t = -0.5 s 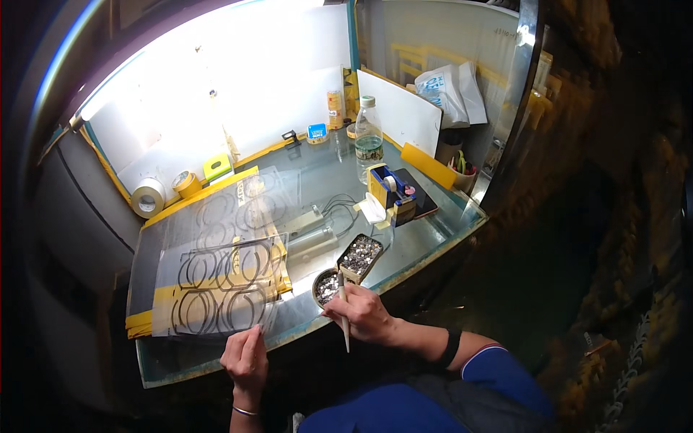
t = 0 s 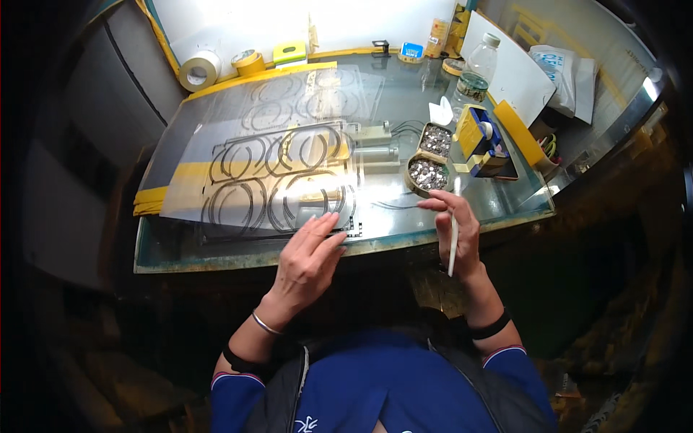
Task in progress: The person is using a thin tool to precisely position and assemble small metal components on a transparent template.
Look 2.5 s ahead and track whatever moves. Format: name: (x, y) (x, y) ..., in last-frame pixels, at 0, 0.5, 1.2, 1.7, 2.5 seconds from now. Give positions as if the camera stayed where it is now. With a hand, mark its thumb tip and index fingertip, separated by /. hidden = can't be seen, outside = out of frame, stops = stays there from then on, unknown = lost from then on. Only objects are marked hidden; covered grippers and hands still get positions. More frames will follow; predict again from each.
thin white pen-like tool: (454, 236) (412, 259) (414, 262) (414, 260) (408, 272)
left hand: (333, 246)/(339, 235) (347, 266)/(348, 234) (352, 266)/(349, 233) (351, 266)/(351, 234) (355, 262)/(352, 237)
right hand: (431, 212)/(431, 194) (383, 246)/(380, 237) (385, 250)/(383, 243) (384, 250)/(383, 246) (380, 255)/(377, 248)

